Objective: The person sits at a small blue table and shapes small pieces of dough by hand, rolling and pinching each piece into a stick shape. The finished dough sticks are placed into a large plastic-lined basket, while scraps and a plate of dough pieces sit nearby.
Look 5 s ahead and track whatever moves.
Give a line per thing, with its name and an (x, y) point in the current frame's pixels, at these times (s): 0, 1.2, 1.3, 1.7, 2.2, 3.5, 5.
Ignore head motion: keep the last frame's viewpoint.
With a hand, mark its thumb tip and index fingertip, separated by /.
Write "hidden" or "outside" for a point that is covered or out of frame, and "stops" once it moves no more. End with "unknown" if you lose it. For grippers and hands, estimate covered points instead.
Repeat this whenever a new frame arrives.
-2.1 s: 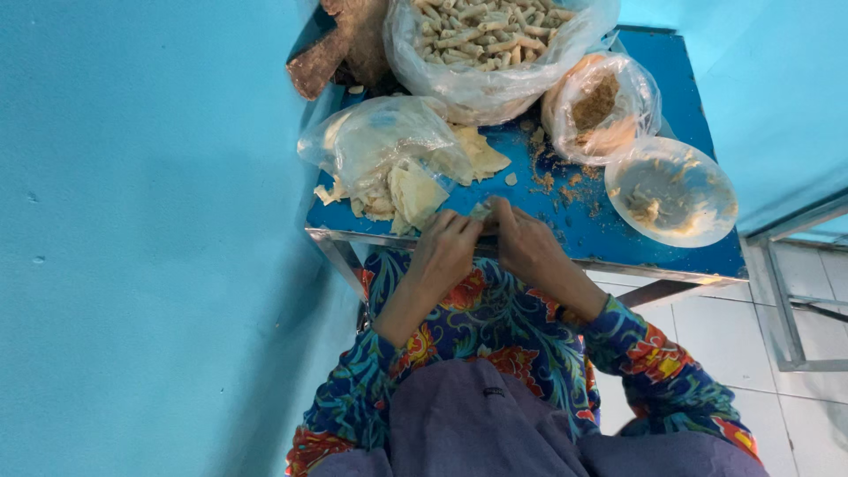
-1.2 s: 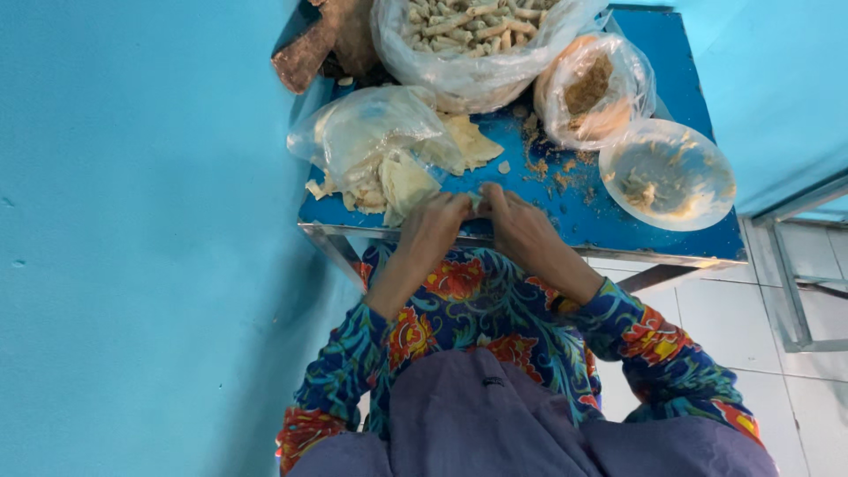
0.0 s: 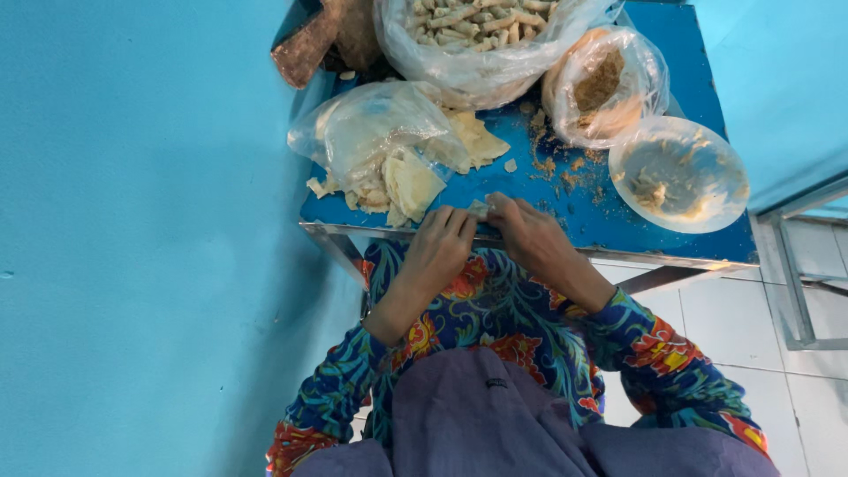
thin dough wrapper: (478, 211) (468, 198) (468, 198) (468, 198) (456, 195) hidden hidden
thin dough wrapper: hidden hidden hidden hidden hidden (404, 192) (490, 220)
left hand: (464, 234)/(467, 221) (421, 221)/(421, 195) (412, 220)/(414, 197) (402, 219)/(403, 197) (399, 218)/(388, 199) (396, 194)/(377, 170) (471, 246)/(469, 233)
right hand: (494, 222)/(495, 198) (502, 221)/(474, 166) (508, 221)/(480, 164) (502, 212)/(473, 154) (481, 196)/(458, 154) (418, 199)/(428, 150) (525, 192)/(519, 182)

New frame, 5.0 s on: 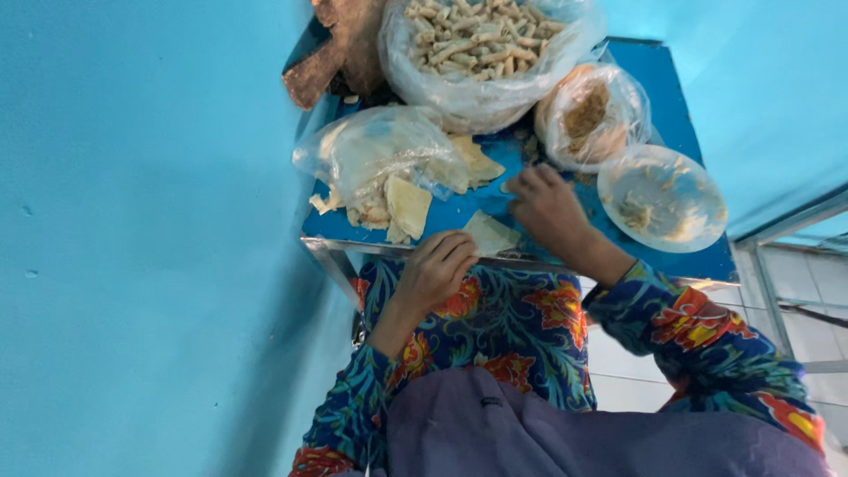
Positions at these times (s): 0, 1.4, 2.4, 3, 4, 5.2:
thin dough wrapper: (492, 235) (470, 236) (482, 238) (475, 237) (480, 234) (483, 225)
left hand: (473, 259)/(471, 246) (459, 244)/(448, 239) (474, 268)/(471, 244) (473, 260)/(469, 244) (467, 245)/(469, 236) (468, 226)/(474, 232)
right hand: (524, 210)/(518, 200) (477, 242)/(476, 226) (504, 228)/(505, 202) (495, 233)/(485, 208) (489, 234)/(483, 195) (486, 230)/(482, 186)

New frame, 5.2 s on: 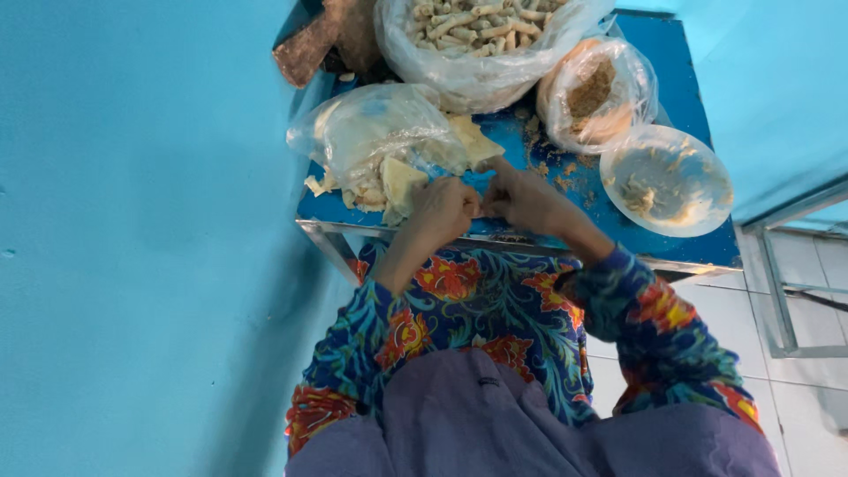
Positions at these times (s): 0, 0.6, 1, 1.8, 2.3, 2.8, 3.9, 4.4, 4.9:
thin dough wrapper: hidden hidden hidden hidden hidden hidden (491, 120) (485, 210) (485, 210)
left hand: (464, 209)/(470, 215) (470, 214)/(477, 205) (472, 208)/(476, 202) (475, 222)/(468, 217) (444, 214)/(433, 179) (399, 218)/(395, 196) (404, 218)/(395, 194) (473, 242)/(467, 228) (478, 238)/(475, 221)
right hand: (482, 213)/(477, 168) (493, 222)/(490, 186) (499, 209)/(492, 168) (495, 227)/(491, 192) (509, 221)/(490, 160) (502, 170)/(500, 139) (520, 141)/(547, 124) (545, 215)/(524, 182) (665, 253)/(661, 195)

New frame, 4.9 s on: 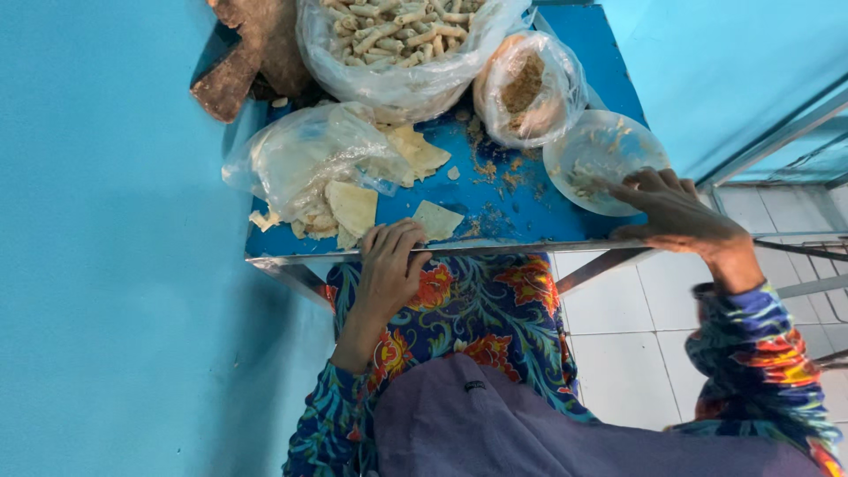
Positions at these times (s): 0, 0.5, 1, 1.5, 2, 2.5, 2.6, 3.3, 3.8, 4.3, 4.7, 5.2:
thin dough wrapper: (437, 220) (437, 220) (437, 220) (418, 224) (416, 226) (416, 226) (416, 226) (416, 226) (417, 230) (413, 229) (411, 225) (415, 215)
left hand: (428, 254)/(422, 237) (426, 255)/(422, 238) (424, 258)/(418, 245) (415, 258)/(412, 245) (417, 256)/(414, 244) (411, 257)/(409, 246) (409, 258)/(407, 246) (403, 244)/(387, 241) (401, 240)/(392, 240) (417, 251)/(416, 237) (410, 244)/(415, 237) (413, 238)/(418, 225)
right hand: (611, 238)/(599, 183) (613, 229)/(599, 203) (499, 225)/(467, 210) (441, 223)/(438, 210) (506, 85)/(498, 72) (494, 107)/(487, 78) (494, 110)/(488, 80) (413, 225)/(412, 205) (441, 221)/(442, 203) (436, 218)/(430, 197) (429, 240)/(426, 220) (429, 229)/(417, 200)

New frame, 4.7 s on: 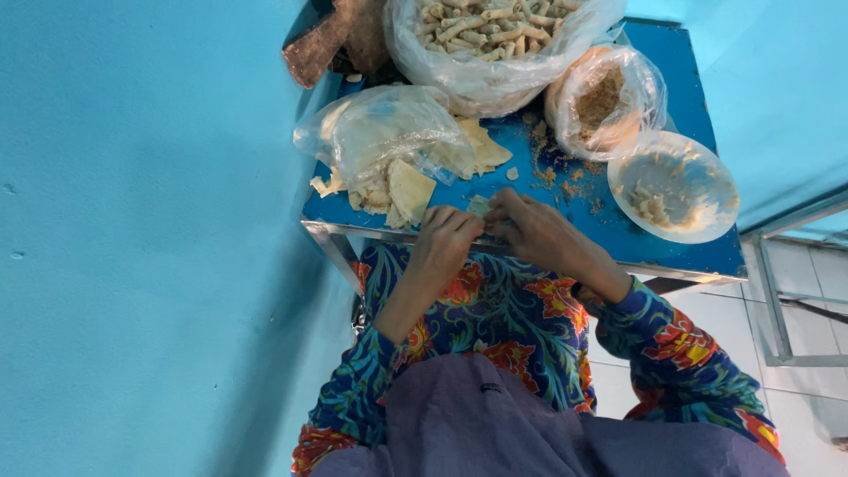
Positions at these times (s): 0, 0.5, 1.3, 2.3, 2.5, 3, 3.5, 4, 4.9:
thin dough wrapper: hidden hidden hidden hidden hidden hidden (407, 188) (412, 189) (428, 180)
left hand: (472, 232)/(478, 226) (476, 226)/(484, 214) (478, 206)/(477, 205) (476, 225)/(471, 212) (489, 214)/(472, 182) (400, 213)/(394, 193) (397, 208)/(392, 188) (401, 200)/(388, 175) (417, 203)/(396, 166)
right hand: (496, 229)/(497, 209) (496, 220)/(490, 189) (499, 211)/(495, 181) (502, 230)/(493, 193) (490, 230)/(484, 173) (578, 55)/(586, 24) (416, 198)/(416, 168) (420, 197)/(423, 169) (429, 187)/(439, 162)

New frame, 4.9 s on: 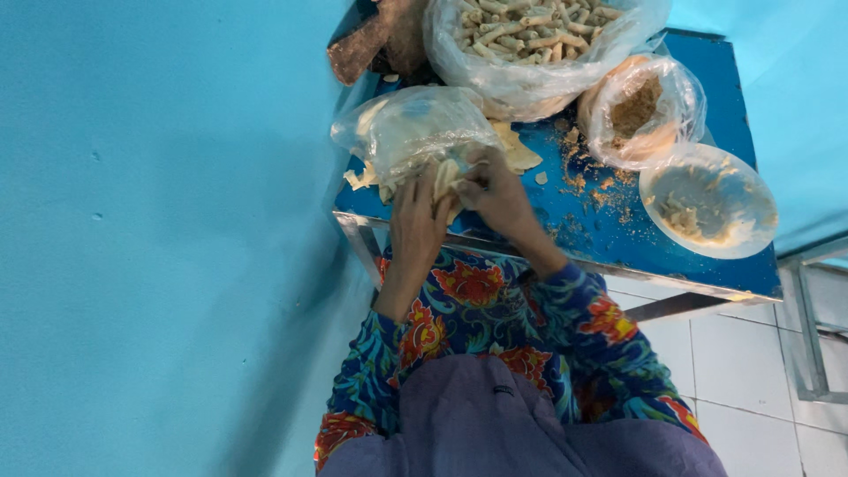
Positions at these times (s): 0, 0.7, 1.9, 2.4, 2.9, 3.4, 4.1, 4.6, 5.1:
thin dough wrapper: (457, 179) (501, 213) (515, 224) stops
left hand: (448, 197)/(431, 160) (470, 219)/(460, 192) (529, 241)/(528, 220) (514, 240)/(513, 228) (506, 242)/(504, 229) (494, 241)/(500, 232) (490, 241)/(486, 232) stops
right hand: (461, 183)/(472, 159) (528, 227)/(515, 197) (738, 270)/(721, 222) (736, 270)/(726, 241) (737, 268)/(733, 242) (565, 222)/(529, 210) (523, 199)/(518, 199) (520, 240)/(496, 210) (528, 209)/(510, 196)

